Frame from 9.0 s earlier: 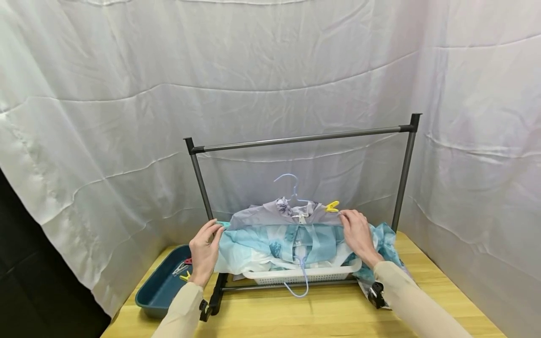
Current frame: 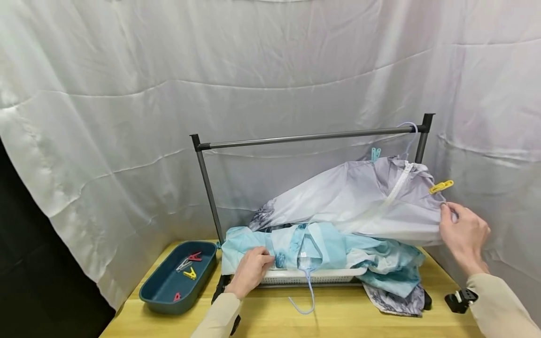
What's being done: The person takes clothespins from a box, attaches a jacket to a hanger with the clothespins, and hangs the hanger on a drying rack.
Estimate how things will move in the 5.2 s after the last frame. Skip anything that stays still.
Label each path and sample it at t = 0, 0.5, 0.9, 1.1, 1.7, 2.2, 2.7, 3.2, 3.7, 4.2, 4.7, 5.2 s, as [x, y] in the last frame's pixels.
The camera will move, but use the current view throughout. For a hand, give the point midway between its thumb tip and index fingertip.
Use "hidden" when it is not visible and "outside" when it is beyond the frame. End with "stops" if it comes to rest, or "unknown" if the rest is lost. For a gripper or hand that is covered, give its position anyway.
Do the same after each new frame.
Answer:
light blue plastic hanger: [308, 274] [308, 274] [308, 274] [308, 274] [308, 274] [308, 274] [308, 274] [308, 274] [308, 274] [308, 274] [305, 265] [307, 246]

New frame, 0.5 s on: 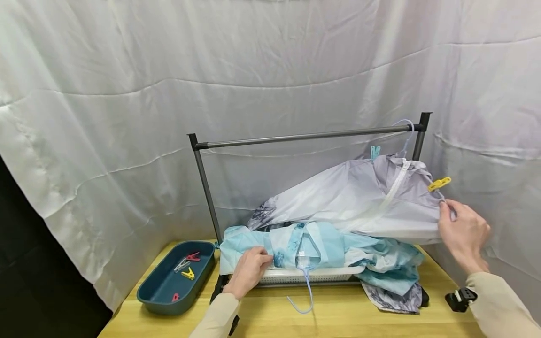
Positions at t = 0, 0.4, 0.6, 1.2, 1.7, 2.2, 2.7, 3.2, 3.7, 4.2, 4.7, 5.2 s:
turquoise and white jacket: [307, 246] [307, 246] [307, 246] [307, 246] [305, 239] [307, 238] [306, 239] [306, 238] [306, 238] [306, 238] [304, 236] [301, 236]
light blue plastic hanger: [307, 273] [307, 273] [307, 273] [307, 273] [307, 273] [307, 273] [307, 273] [307, 273] [307, 273] [304, 264] [305, 244] [300, 201]
left hand: [274, 262] [275, 258] [275, 257] [273, 253] [272, 252] [274, 251] [273, 251] [267, 250] [269, 250] [271, 252] [270, 238] [266, 214]
right hand: [447, 201] [449, 202] [442, 199] [358, 231] [330, 235] [319, 228] [319, 237] [334, 232] [338, 245] [334, 250] [330, 230] [327, 208]

